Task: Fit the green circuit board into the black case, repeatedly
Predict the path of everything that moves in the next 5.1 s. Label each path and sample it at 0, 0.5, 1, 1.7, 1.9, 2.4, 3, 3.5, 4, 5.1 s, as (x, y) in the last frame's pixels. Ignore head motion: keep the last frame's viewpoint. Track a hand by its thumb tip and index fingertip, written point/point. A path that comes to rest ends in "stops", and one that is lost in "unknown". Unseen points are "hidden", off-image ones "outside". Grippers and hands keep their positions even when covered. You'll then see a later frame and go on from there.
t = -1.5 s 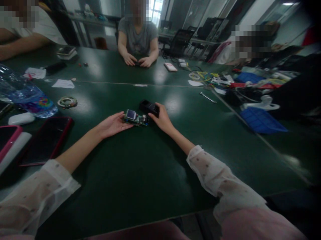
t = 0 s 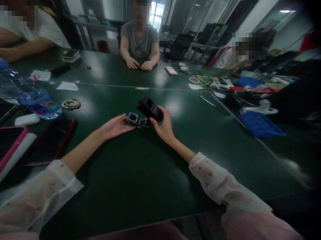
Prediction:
black plastic case: (150, 109) (143, 117) (139, 121) (139, 122) (139, 122) (140, 121) (141, 123) (141, 123) (141, 122) (142, 118)
right hand: (152, 118)/(157, 105) (145, 125)/(147, 111) (141, 130)/(141, 117) (141, 131)/(142, 118) (142, 130)/(142, 117) (142, 131)/(142, 117) (143, 131)/(142, 119) (143, 130)/(142, 120) (142, 130)/(141, 115) (144, 126)/(145, 114)

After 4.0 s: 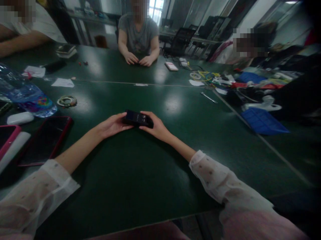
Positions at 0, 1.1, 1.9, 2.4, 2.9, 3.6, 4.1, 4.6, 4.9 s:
black plastic case: (139, 119) (140, 115) (143, 112) (152, 107) (150, 110) stops
right hand: (140, 128)/(140, 113) (142, 124)/(143, 111) (145, 120)/(148, 107) (153, 113)/(158, 103) (152, 117)/(155, 106) stops

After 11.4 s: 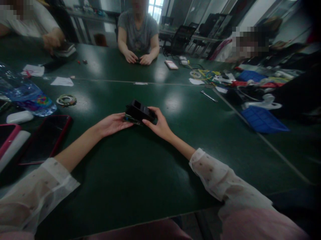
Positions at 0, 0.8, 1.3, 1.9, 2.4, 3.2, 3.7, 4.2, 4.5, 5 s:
black plastic case: (142, 112) (155, 102) (152, 109) (153, 109) (153, 109) (155, 105) (147, 106) (137, 117) stops
left hand: (125, 118)/(133, 113) (125, 118)/(132, 113) (124, 118)/(132, 111) (125, 116)/(132, 111) (125, 115)/(131, 112) (124, 112)/(130, 111) (124, 112)/(131, 111) stops
right hand: (143, 121)/(146, 108) (154, 110)/(162, 101) (152, 114)/(158, 103) (158, 109)/(165, 98) (153, 114)/(160, 99) (155, 111)/(162, 103) (150, 115)/(155, 102) (140, 125)/(141, 112) stops

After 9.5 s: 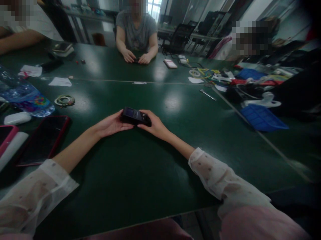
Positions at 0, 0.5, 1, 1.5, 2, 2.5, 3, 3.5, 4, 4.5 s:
green circuit board with small screen: hidden hidden hidden hidden hidden hidden hidden (129, 120) (131, 119) (134, 117)
black plastic case: (136, 117) (136, 117) (136, 117) (136, 117) (137, 116) (137, 116) (138, 115) (138, 113) (140, 111) (150, 103)
right hand: (139, 126)/(138, 112) (138, 126)/(138, 112) (139, 126)/(138, 112) (139, 126)/(139, 112) (139, 125)/(139, 111) (139, 124)/(139, 110) (139, 124)/(139, 110) (141, 122)/(141, 108) (143, 120)/(145, 104) (151, 110)/(157, 99)

